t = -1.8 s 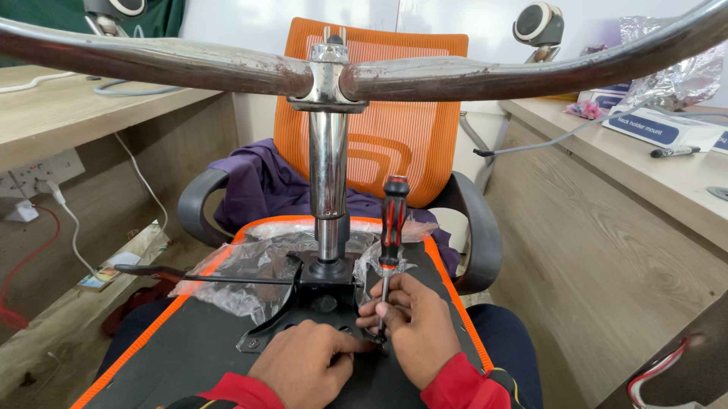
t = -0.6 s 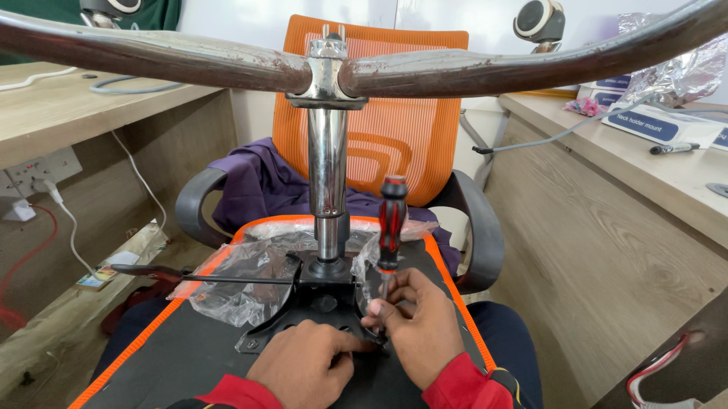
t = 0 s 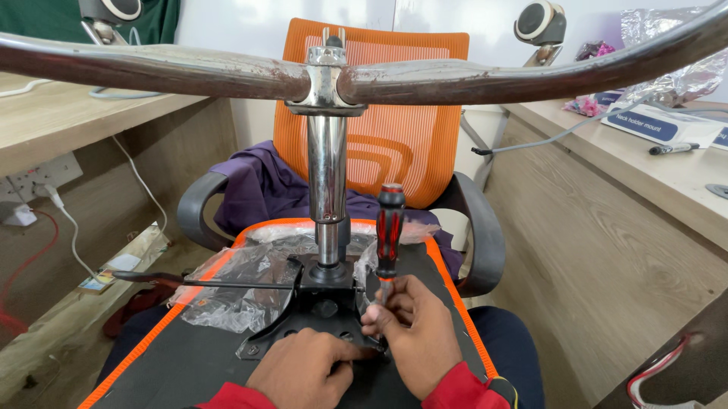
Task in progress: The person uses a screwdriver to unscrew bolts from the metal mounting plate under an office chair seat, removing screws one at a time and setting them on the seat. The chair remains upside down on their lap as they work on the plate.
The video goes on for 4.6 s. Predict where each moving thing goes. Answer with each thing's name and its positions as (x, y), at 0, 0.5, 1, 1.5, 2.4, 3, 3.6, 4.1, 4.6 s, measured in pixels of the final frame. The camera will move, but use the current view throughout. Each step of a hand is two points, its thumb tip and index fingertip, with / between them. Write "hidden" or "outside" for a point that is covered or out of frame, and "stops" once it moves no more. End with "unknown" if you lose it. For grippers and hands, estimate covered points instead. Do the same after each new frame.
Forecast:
right hand: (375, 309)/(379, 300) (372, 309)/(365, 297) (384, 308)/(375, 295) (375, 312)/(378, 300) (372, 316)/(375, 309) (373, 322)/(361, 304) (373, 317)/(380, 307) (379, 317)/(373, 296) (374, 317)/(371, 309)

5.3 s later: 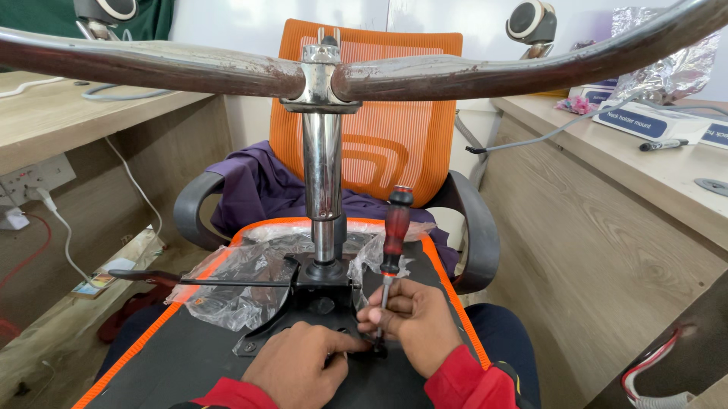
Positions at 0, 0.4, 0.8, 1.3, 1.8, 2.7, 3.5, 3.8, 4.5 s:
left hand: (336, 360)/(365, 349) (340, 361)/(368, 343) (336, 360)/(367, 349) (336, 362)/(371, 351) (336, 362)/(368, 352) (354, 349)/(363, 342) (381, 349)/(370, 334) (383, 346)/(369, 336) (381, 350)/(373, 340)
right hand: (373, 310)/(372, 302) (371, 314)/(374, 305) (370, 316)/(378, 312) (369, 312)/(378, 300) (377, 306)/(372, 298) (378, 315)/(381, 304) (370, 315)/(380, 307) (370, 318)/(376, 305) (413, 248)/(398, 232)

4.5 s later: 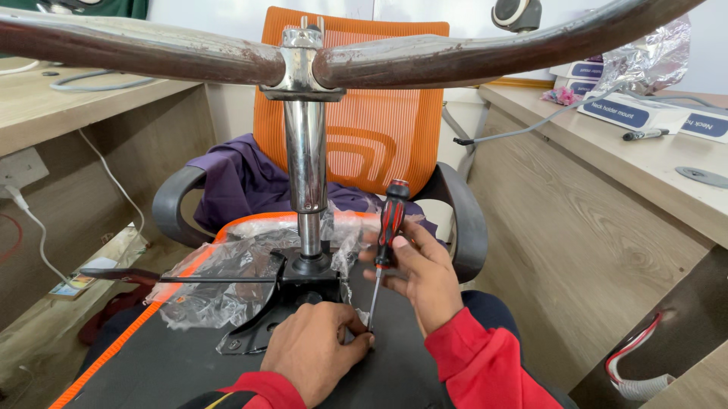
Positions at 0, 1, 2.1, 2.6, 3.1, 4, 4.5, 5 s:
red and black screwdriver: (384, 248) (378, 248) (379, 252) (372, 259) (378, 254) (367, 255) (368, 252) (347, 260)
right hand: (399, 240)/(384, 224) (365, 263)/(375, 231) (375, 266)/(370, 241) (369, 278)/(367, 229) (379, 199)/(358, 208) (341, 193)/(358, 222) (342, 190)/(354, 218) (307, 213)/(339, 230)

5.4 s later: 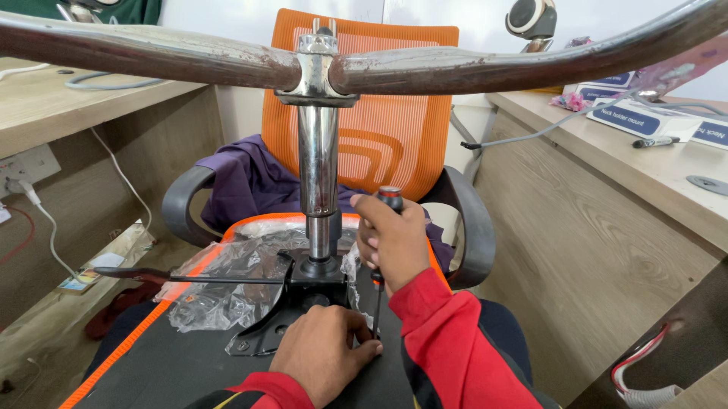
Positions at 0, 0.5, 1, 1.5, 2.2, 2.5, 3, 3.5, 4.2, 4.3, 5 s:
red and black screwdriver: (380, 261) (372, 263) (391, 260) (386, 261) (385, 261) (377, 259) (361, 272) (413, 267) (414, 260) (413, 259) (360, 290)
left hand: (375, 350)/(364, 345) (377, 351)/(367, 341) (376, 351)/(363, 347) (378, 350)/(367, 341) (378, 349)/(368, 340) (377, 349)/(365, 342) (377, 349)/(365, 341) (377, 351)/(365, 348) (371, 335)/(363, 333) (346, 313)/(339, 317) (253, 265)/(263, 242)
right hand: (358, 199)/(375, 225) (342, 210)/(368, 227) (376, 195)/(393, 219) (365, 202)/(385, 224) (365, 198)/(381, 225) (351, 201)/(367, 227) (316, 227)/(349, 245) (412, 200)/(417, 223) (373, 308)/(366, 310) (369, 307)/(364, 310) (326, 308)/(317, 327)

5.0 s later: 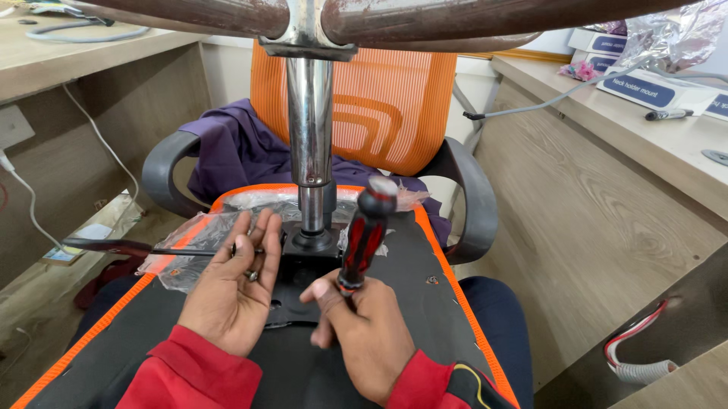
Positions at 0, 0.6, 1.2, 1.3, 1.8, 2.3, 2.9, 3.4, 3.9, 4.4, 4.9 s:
red and black screwdriver: (356, 264) (324, 262) (324, 262) (325, 260) (331, 252) (278, 271) (231, 271) (139, 300) (24, 349) (73, 312) (93, 316)
small black bolt: hidden hidden hidden hidden hidden hidden (325, 314) (400, 323) (431, 367) (441, 352) (441, 352)
left hand: (242, 238)/(252, 214) (334, 291)/(349, 280) (319, 299)/(334, 281) (319, 299)/(337, 282) (312, 279)/(323, 249) (276, 279)/(276, 251) (216, 276)/(223, 241) (123, 240)/(140, 250) (1, 282)/(30, 288) (45, 254)/(89, 256) (81, 252)/(118, 256)
right hand: (321, 283)/(311, 302) (334, 290)/(331, 275) (334, 289)/(332, 281) (334, 287)/(332, 284) (339, 285)/(335, 283) (318, 306)/(315, 283) (313, 324)/(311, 309) (364, 313)/(368, 299) (404, 357)/(415, 341) (413, 341)/(426, 321) (418, 348)/(428, 327)

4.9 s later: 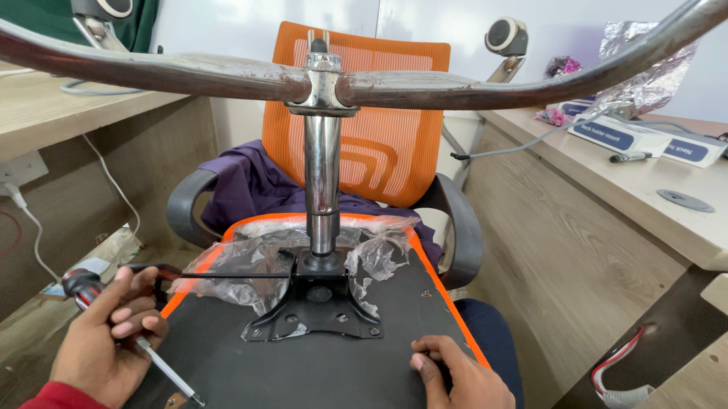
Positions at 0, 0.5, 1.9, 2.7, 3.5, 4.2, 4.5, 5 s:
red and black screwdriver: (125, 329) (33, 346) (128, 341) (115, 342) stops
small black bolt: (433, 359) (422, 353) (176, 357) (170, 363) (176, 367) (179, 371) (183, 367) (177, 371)
left hand: (119, 272)/(149, 276) (12, 292)/(47, 275) (167, 372)/(129, 379) (160, 370)/(146, 349) stops
right hand: (414, 356)/(421, 337) (415, 356)/(418, 342) (166, 367)/(174, 351) (163, 380)/(173, 359) (165, 381)/(173, 364) (161, 391)/(171, 369) (166, 385)/(170, 362) (156, 386)/(172, 374)

